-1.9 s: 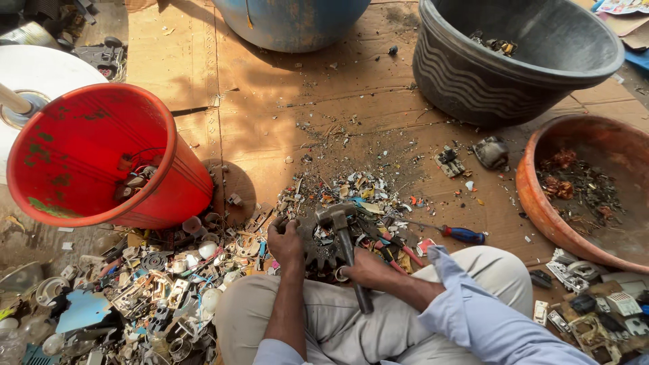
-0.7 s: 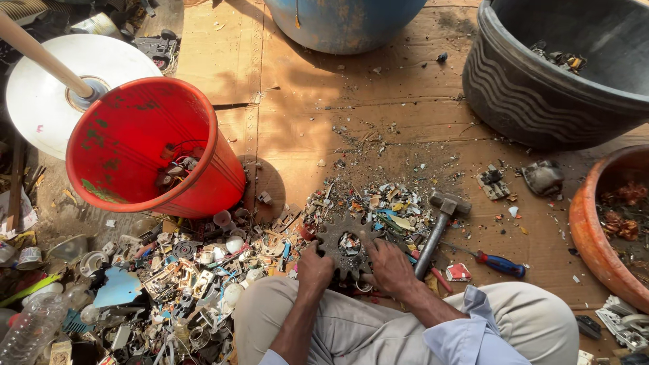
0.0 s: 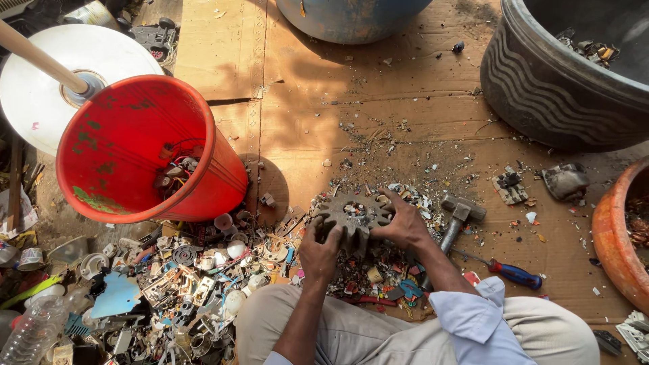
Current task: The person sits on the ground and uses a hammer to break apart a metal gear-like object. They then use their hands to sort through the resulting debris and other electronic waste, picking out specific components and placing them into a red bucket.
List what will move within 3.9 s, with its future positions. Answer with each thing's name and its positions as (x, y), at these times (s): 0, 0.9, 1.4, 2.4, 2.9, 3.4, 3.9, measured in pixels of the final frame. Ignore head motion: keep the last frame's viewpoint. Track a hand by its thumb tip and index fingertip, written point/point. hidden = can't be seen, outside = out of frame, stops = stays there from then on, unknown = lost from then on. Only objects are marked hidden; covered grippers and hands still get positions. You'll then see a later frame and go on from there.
heavy metal gear: (354, 218) (353, 224) (362, 221) (366, 159) (358, 143) stops
left hand: (339, 228)/(323, 218) (379, 252)/(336, 220) (393, 244)/(350, 209) (358, 129)/(346, 148) (308, 168)/(297, 160) (327, 241)/(338, 230) (299, 237)/(302, 231)
right hand: (374, 236)/(381, 190) (366, 221)/(359, 198) (391, 195)/(380, 183) (362, 284)/(348, 265) (347, 293)/(328, 274) (337, 293)/(323, 285) (353, 272)/(337, 248)

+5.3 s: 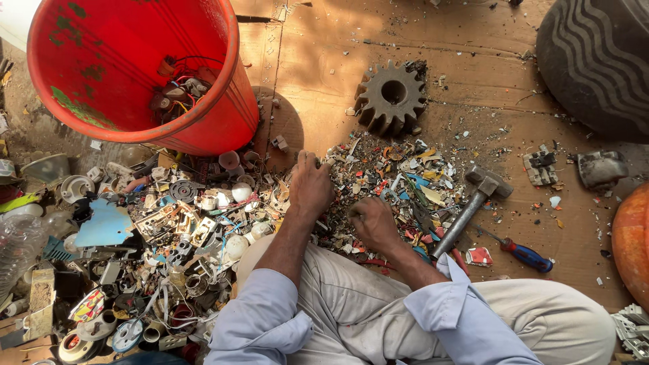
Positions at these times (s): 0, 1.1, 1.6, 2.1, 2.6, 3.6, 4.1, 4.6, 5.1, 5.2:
left hand: (324, 181)/(325, 173) (352, 209)/(341, 198) (321, 178)/(313, 171) (319, 170)/(313, 165) (338, 186)/(337, 173) (311, 167)/(307, 160) (314, 167)/(310, 162) (319, 170)/(314, 161) (326, 191)/(324, 189) (326, 179)/(320, 179)
right hand: (353, 214)/(353, 214) (486, 208)/(489, 200) (404, 214)/(408, 191) (351, 206)/(361, 183) (351, 219)/(358, 197) (355, 228)/(340, 203) (363, 198)/(352, 174) (371, 210)/(365, 186) (362, 206)/(356, 188) (342, 220)/(337, 204)

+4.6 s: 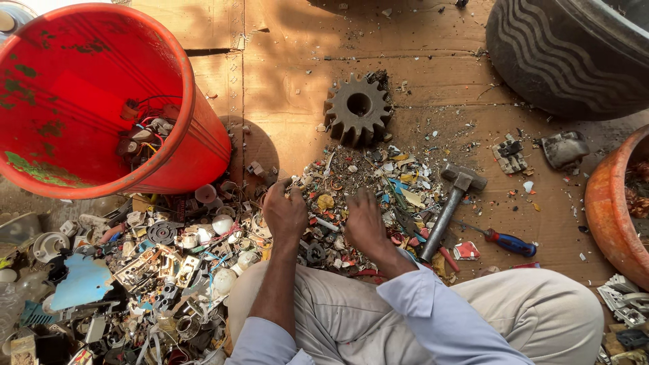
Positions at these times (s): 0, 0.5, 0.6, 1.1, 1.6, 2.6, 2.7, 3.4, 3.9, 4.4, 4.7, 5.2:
red-handled pincers: hidden hidden hidden hidden hidden hidden hidden hidden hidden hidden (437, 249) (399, 219)
pliers with red and black handles: (424, 243) (424, 243) (424, 243) (424, 243) (424, 243) (424, 243) (424, 243) (424, 243) (431, 248) (439, 253) (480, 226) (501, 229)
left hand: (295, 189)/(290, 180) (306, 207)/(305, 206) (304, 197)/(299, 197) (304, 191)/(296, 188) (306, 190)/(297, 187) (291, 184)/(287, 183) (291, 186)/(288, 185) (295, 185)/(292, 184) (299, 184)/(295, 184) (370, 256)/(367, 256) (377, 261)/(371, 258) (395, 195)/(393, 194)
right hand: (354, 219)/(344, 197) (344, 216)/(336, 200) (326, 234)/(319, 218) (396, 182)/(398, 160) (343, 207)/(341, 205) (320, 229)/(326, 205) (330, 199)/(343, 177) (327, 213)/(342, 191) (393, 225)/(399, 213) (429, 224)/(437, 212) (504, 193)/(505, 186) (503, 184)/(512, 169)

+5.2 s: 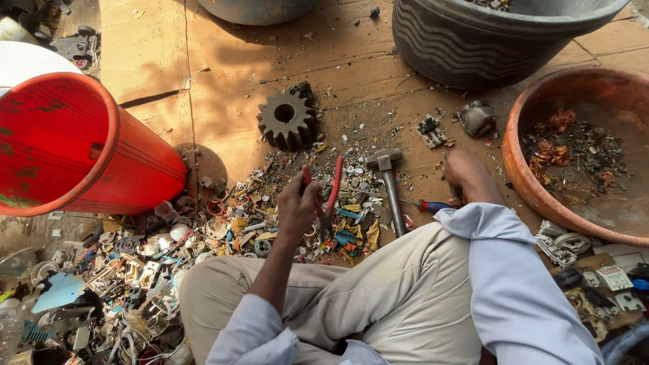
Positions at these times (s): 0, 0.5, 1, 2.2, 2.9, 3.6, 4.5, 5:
metal hammer: (390, 188) (390, 188) (390, 188) (390, 188) (390, 188) (390, 188) (428, 166) (428, 141)
red-handled pincers: (323, 203) (440, 158) (440, 185) stops
pliers with red and black handles: (413, 192) (439, 193) (461, 193) stops
screwdriver with blue and red handle: (423, 206) (423, 206) (423, 206) (423, 206) (423, 206) hidden (395, 157) (362, 139)
short flat metal chisel: hidden hidden hidden (316, 201) (388, 176) (460, 152) stops
long pointed metal file: hidden hidden hidden (344, 191) (419, 193) (483, 195) stops
left hand: (316, 183)/(317, 183) (357, 217)/(349, 212) (344, 227)/(339, 221) (317, 225)/(317, 211) (327, 244)/(327, 213) (293, 231)/(288, 210) (282, 209)/(272, 203) (387, 206)/(384, 180)
right hand: (421, 160)/(429, 146) (440, 170)/(444, 172) (378, 202)/(375, 197) (347, 203)/(345, 184) (456, 189)/(461, 184) (370, 190)/(373, 169) (414, 162)/(417, 165) (376, 154)/(390, 147)

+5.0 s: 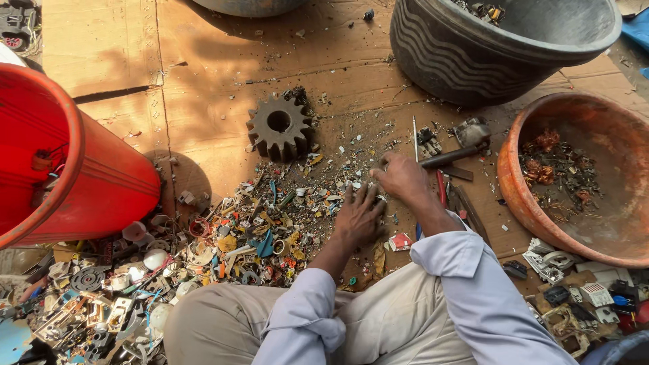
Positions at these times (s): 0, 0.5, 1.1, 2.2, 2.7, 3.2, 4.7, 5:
left hand: (385, 228)/(381, 199) (303, 222)/(296, 208) (292, 221)/(298, 203) (284, 203)/(289, 193) (295, 200)/(298, 202) (244, 216)/(242, 206) (276, 217)/(283, 220) (264, 210)/(269, 214)
right hand: (375, 172)/(387, 164) (363, 192)/(360, 183) (329, 217)/(317, 196) (342, 194)/(343, 192) (326, 198)/(322, 199) (296, 213)/(298, 206) (336, 223)/(331, 218) (492, 175)/(493, 167)

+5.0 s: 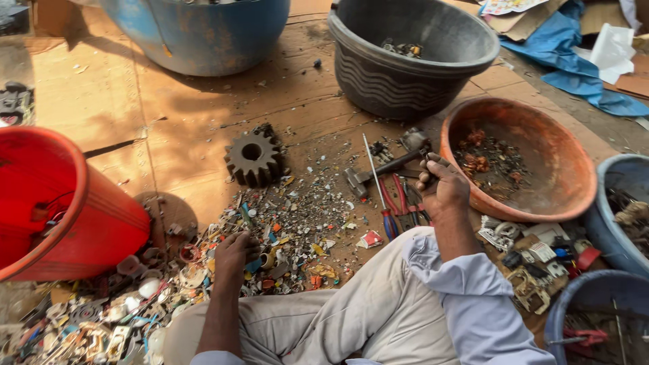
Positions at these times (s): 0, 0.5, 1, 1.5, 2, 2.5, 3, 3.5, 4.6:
red and white plastic fragment: (369, 239) (369, 239) (369, 239) (369, 239) (369, 239) (369, 239) (331, 243) (291, 247) (292, 247)
left hand: (247, 231)/(252, 235) (281, 244)/(273, 234) (321, 252)/(315, 229) (340, 288)/(347, 263) (310, 265)/(310, 239) (342, 252)/(341, 228) (283, 245)/(271, 234) (248, 235)/(242, 228) (249, 235)/(245, 232)
right hand: (428, 165)/(428, 158) (385, 204)/(381, 194) (363, 244)/(356, 226) (381, 207)/(376, 204) (381, 204)/(378, 203) (373, 214)/(373, 212) (342, 216)/(367, 207) (289, 242)/(305, 225) (307, 192)/(322, 179)

